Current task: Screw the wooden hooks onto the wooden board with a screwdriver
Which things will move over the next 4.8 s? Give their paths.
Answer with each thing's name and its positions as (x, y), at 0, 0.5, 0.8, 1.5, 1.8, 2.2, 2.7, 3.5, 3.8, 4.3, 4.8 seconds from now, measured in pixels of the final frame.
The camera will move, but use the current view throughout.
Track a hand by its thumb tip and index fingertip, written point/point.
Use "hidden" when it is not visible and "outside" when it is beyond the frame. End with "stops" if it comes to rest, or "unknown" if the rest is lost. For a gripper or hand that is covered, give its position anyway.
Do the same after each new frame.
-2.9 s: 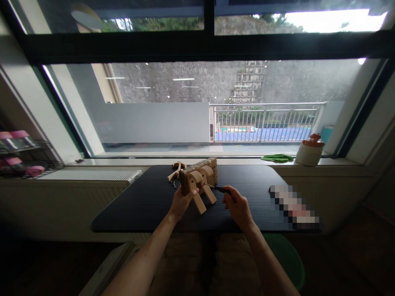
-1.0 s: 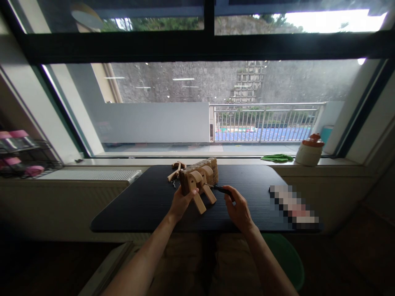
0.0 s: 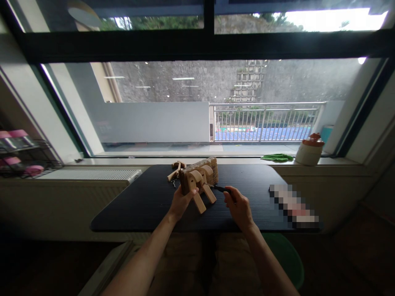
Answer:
wooden board with hooks: (199, 175) (199, 175) (199, 175) (199, 175) (200, 175) (199, 175) (199, 176) (199, 175) (199, 175) (200, 174) (191, 179)
black screwdriver: (222, 189) (222, 189) (222, 189) (223, 189) (223, 189) (221, 190) (221, 190) (216, 188) (216, 188) (217, 181) (210, 190)
left hand: (196, 192)/(194, 184) (196, 192)/(194, 184) (196, 191)/(194, 184) (197, 191)/(194, 184) (197, 191)/(194, 184) (197, 192)/(194, 183) (196, 190)/(194, 184) (196, 190)/(194, 184) (197, 190)/(194, 184) (197, 185)/(193, 179) (190, 201)/(187, 189)
right hand: (227, 195)/(225, 189) (227, 196)/(225, 187) (227, 196)/(225, 188) (228, 195)/(226, 186) (229, 195)/(227, 187) (226, 195)/(227, 191) (229, 194)/(224, 188) (219, 192)/(216, 187) (219, 192)/(216, 185) (220, 185)/(217, 179) (215, 196)/(211, 190)

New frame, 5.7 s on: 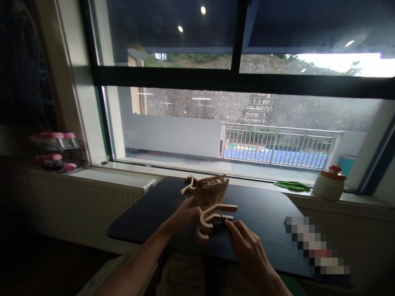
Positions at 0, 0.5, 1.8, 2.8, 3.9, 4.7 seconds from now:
black screwdriver: (224, 220) (237, 223) (236, 224) (235, 224) (235, 223) (237, 227)
left hand: (203, 211)/(209, 202) (209, 210)/(212, 207) stops
right hand: (231, 233)/(224, 222) (240, 229)/(237, 220) (236, 227)/(235, 225) (236, 226)/(233, 219) (239, 227)/(234, 221) (240, 233)/(236, 219)

